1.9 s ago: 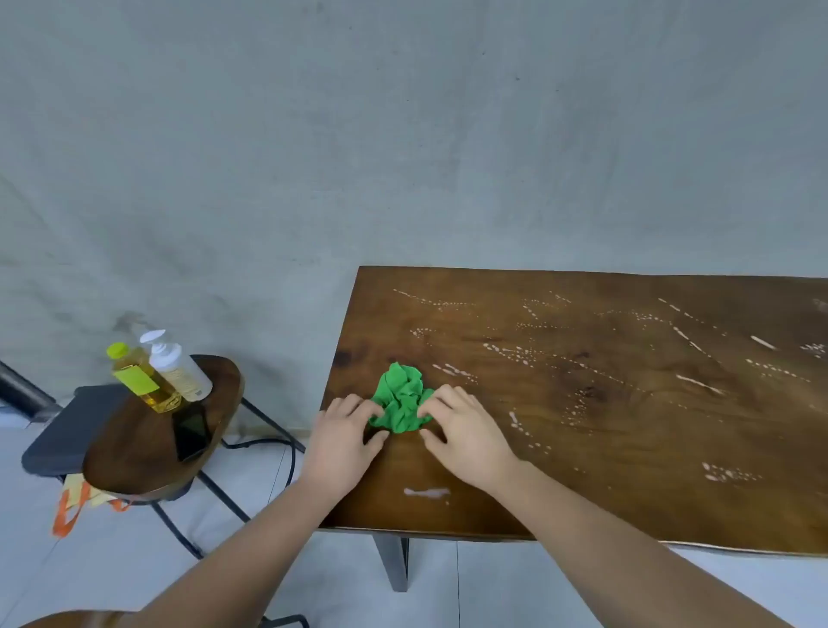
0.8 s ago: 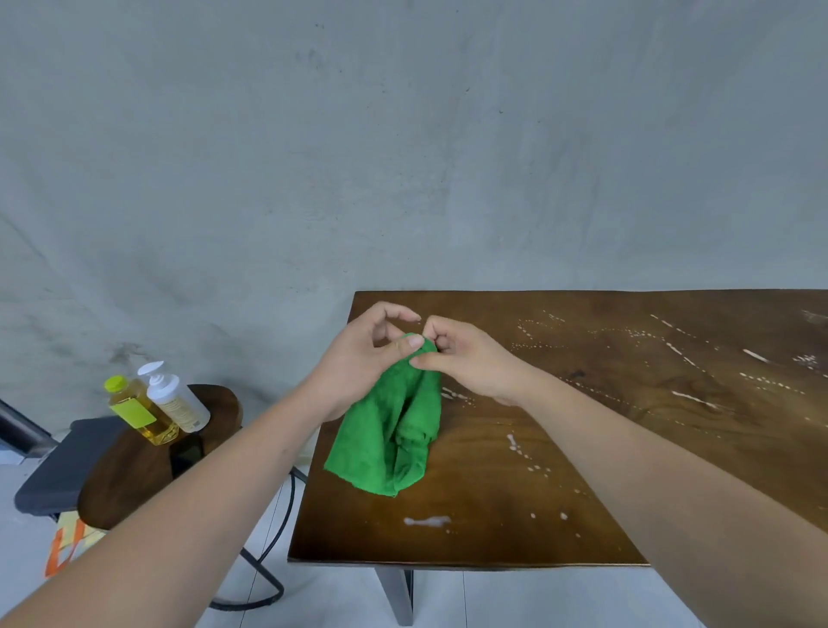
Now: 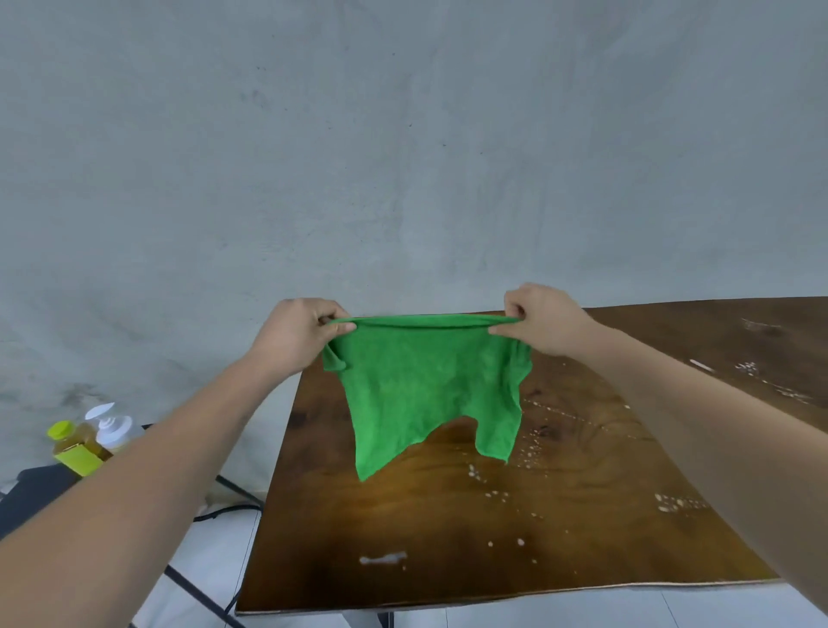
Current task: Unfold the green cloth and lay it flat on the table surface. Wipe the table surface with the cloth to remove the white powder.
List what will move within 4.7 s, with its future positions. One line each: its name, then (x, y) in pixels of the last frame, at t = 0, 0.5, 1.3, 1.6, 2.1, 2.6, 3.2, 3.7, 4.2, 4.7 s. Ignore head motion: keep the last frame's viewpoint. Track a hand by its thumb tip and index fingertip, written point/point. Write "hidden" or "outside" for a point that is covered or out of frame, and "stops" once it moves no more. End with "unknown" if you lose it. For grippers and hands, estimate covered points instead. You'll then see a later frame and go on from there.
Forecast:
green cloth: (427, 378) (433, 402) (440, 479) (442, 478) (406, 531) (517, 508) (378, 518) (522, 421) (382, 422) (494, 371)
left hand: (351, 330)/(352, 331) (346, 420)/(351, 420) (328, 489)/(335, 483) (298, 496)/(293, 465) (295, 495)/(291, 477) (296, 499)/(293, 473) (301, 491)/(296, 467) (328, 465)/(318, 442) (324, 473)/(316, 447) (326, 451)/(320, 438)
right hand: (489, 330)/(523, 322) (518, 424)/(537, 418) (451, 469)/(452, 446) (379, 487)/(395, 440) (368, 552)/(374, 495) (459, 470)/(491, 441) (351, 510)/(355, 464) (472, 392)/(494, 371) (327, 429)/(326, 402) (465, 349)/(483, 334)

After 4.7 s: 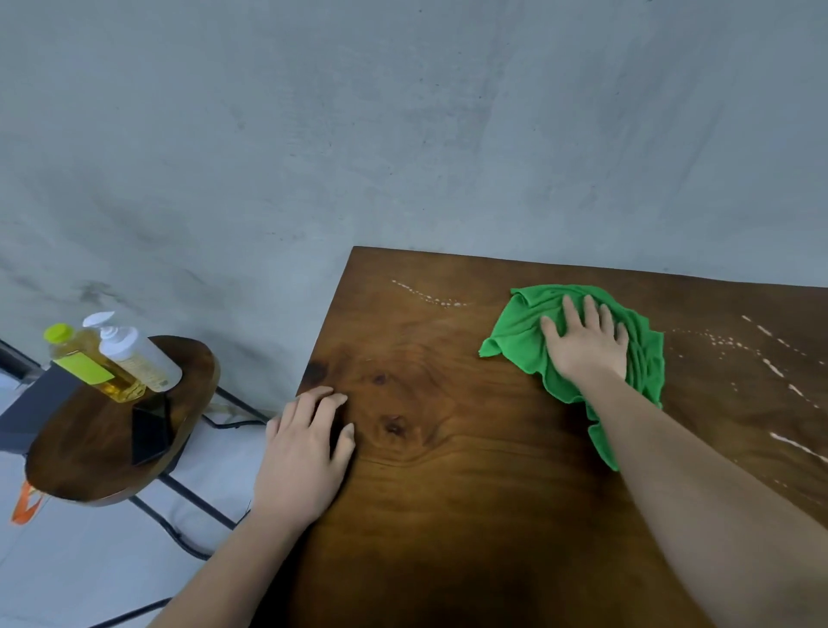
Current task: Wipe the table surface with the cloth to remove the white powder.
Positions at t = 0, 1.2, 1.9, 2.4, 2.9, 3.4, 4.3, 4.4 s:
green cloth: (580, 350) (547, 314) (492, 392) (557, 470) (677, 543) outside outside outside
left hand: (348, 424)/(341, 403) (369, 423)/(353, 378) (368, 427)/(353, 384) (420, 467)/(414, 427) (578, 515)/(556, 470) (775, 548)/(701, 473) (744, 539)/(687, 471) (749, 541)/(688, 472)
right hand: (546, 315)/(570, 297) (513, 290)/(535, 270) (465, 385)/(475, 341) (516, 470)/(539, 418) (653, 530)/(651, 464) outside (795, 560)/(748, 479) outside/(788, 482)

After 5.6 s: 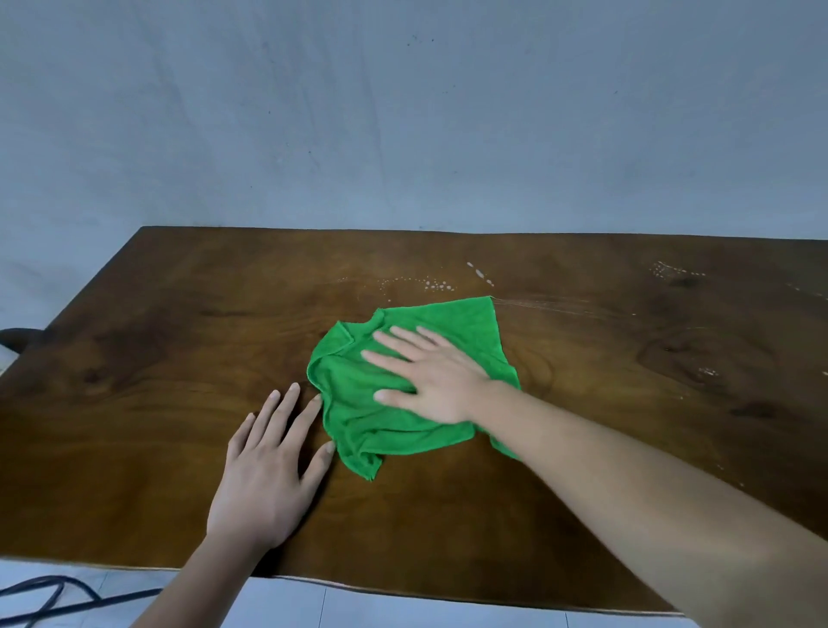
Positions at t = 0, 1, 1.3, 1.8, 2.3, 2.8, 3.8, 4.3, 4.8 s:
green cloth: (411, 378) (373, 336) (356, 327) (514, 275) (310, 320) (413, 269) (378, 354) (379, 357) (220, 317)
left hand: (329, 440)/(317, 392) (327, 437)/(316, 395) (329, 438)/(318, 391) (331, 435)/(318, 387) (329, 435)/(319, 389) (331, 435)/(318, 386) (303, 415)/(296, 376) (422, 363)/(410, 323) (257, 295)/(230, 282)
right hand: (373, 391)/(364, 348) (285, 339)/(304, 305) (331, 323)/(332, 289) (483, 256)/(512, 241) (231, 341)/(238, 308) (395, 259)/(405, 235) (315, 355)/(325, 328) (479, 348)/(492, 323) (476, 347)/(492, 317)

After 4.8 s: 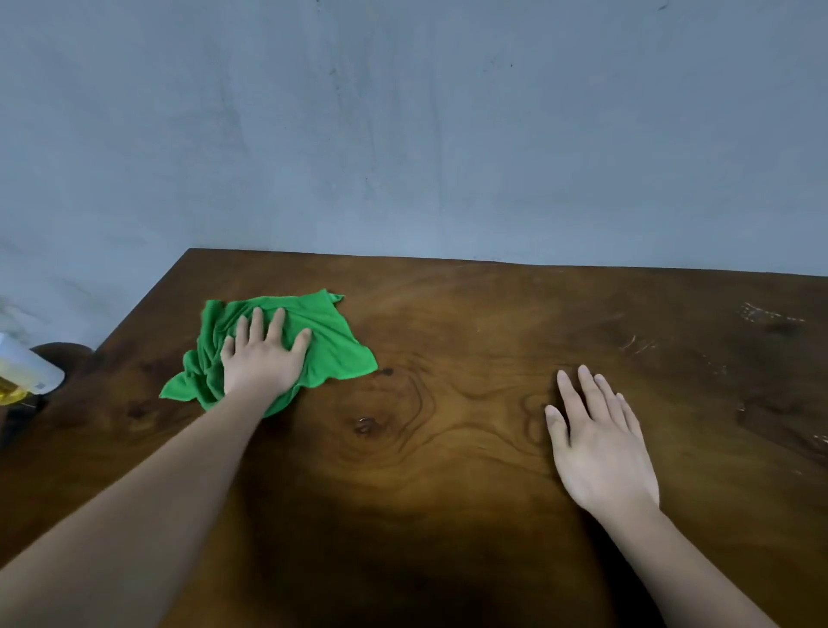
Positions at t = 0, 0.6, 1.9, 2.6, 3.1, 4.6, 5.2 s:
green cloth: (269, 350) (467, 314) (545, 318) (533, 316) (576, 360) outside outside
left hand: (309, 328)/(279, 311) (551, 304)/(519, 279) (555, 362)/(556, 344) (464, 414)/(464, 379) (529, 450)/(512, 413) (779, 594)/(715, 525) (810, 595)/(737, 522)
right hand: (554, 401)/(566, 363) (558, 400)/(563, 364) (562, 412)/(572, 389) (498, 317)/(506, 290) (541, 383)/(548, 340) outside/(810, 564) outside

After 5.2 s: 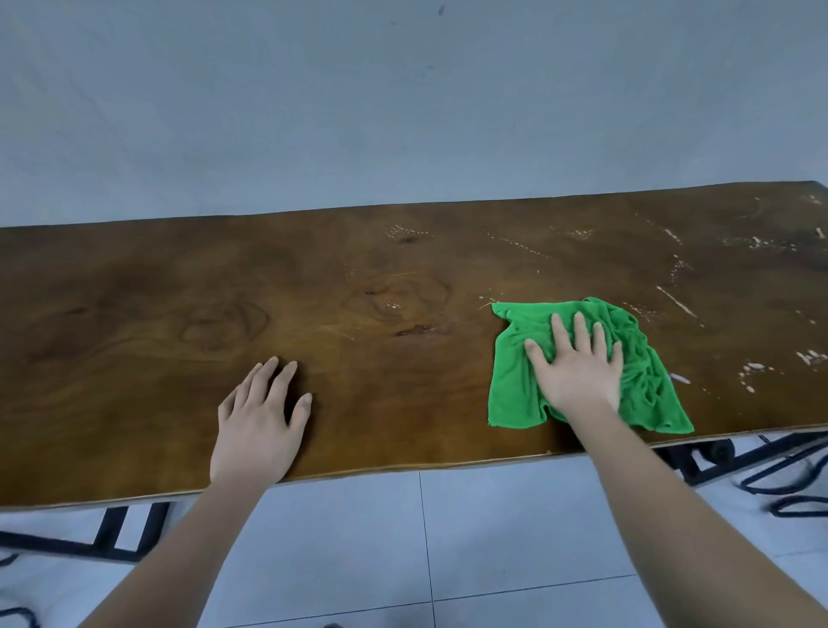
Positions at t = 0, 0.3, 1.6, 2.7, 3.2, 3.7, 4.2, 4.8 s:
green cloth: (582, 365) (459, 367) (368, 327) (374, 261) (297, 271) (433, 242) (297, 330) (335, 332)
left hand: (305, 390)/(291, 361) (304, 392)/(292, 363) (287, 379)/(268, 341) (287, 371)/(266, 334) (288, 373)/(268, 335) (286, 373)/(263, 334) (259, 365)/(231, 333) (243, 358)/(214, 326)
right hand: (530, 337)/(557, 314) (376, 351)/(405, 315) (280, 332)/(301, 297) (304, 260)/(319, 237) (265, 268)/(267, 248) (394, 232)/(416, 217) (261, 369)/(243, 347) (298, 303)/(309, 272)

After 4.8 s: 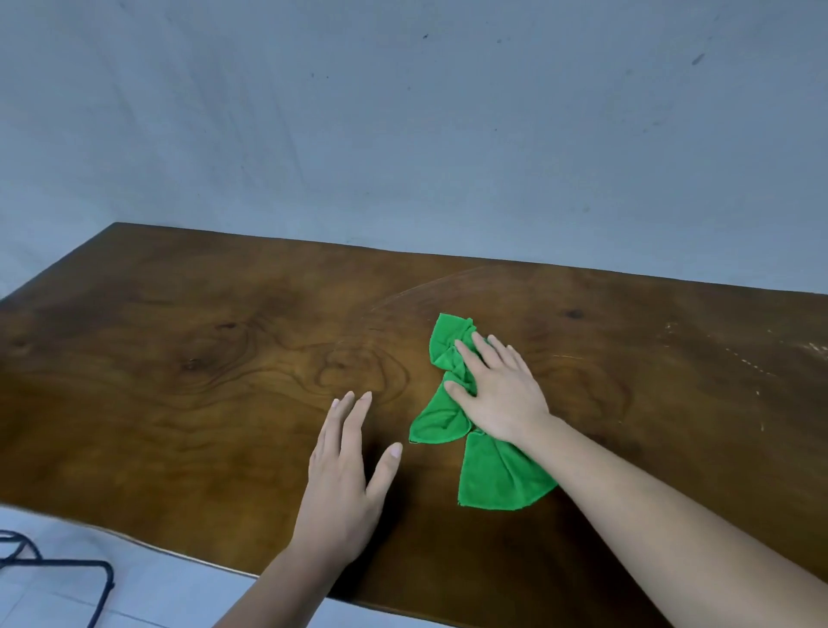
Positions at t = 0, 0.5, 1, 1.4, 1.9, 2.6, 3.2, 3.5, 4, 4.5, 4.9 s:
green cloth: (481, 414) (357, 368) (504, 303) (481, 310) (378, 404) (752, 462) (669, 522) (701, 557) outside outside outside
left hand: (393, 440)/(365, 389) (370, 434)/(339, 383) (380, 436)/(355, 386) (382, 438)/(349, 383) (359, 430)/(330, 383) (498, 483)/(471, 426) (571, 520)/(540, 456) (633, 536)/(589, 467) outside/(804, 543) outside outside/(804, 518)
right hand: (448, 372)/(460, 334) (327, 344)/(320, 320) (496, 278)/(499, 259) (469, 288)/(478, 270) (351, 394)/(347, 360) (736, 429)/(747, 402) (625, 490)/(625, 439) (652, 540)/(652, 469) outside outside outside

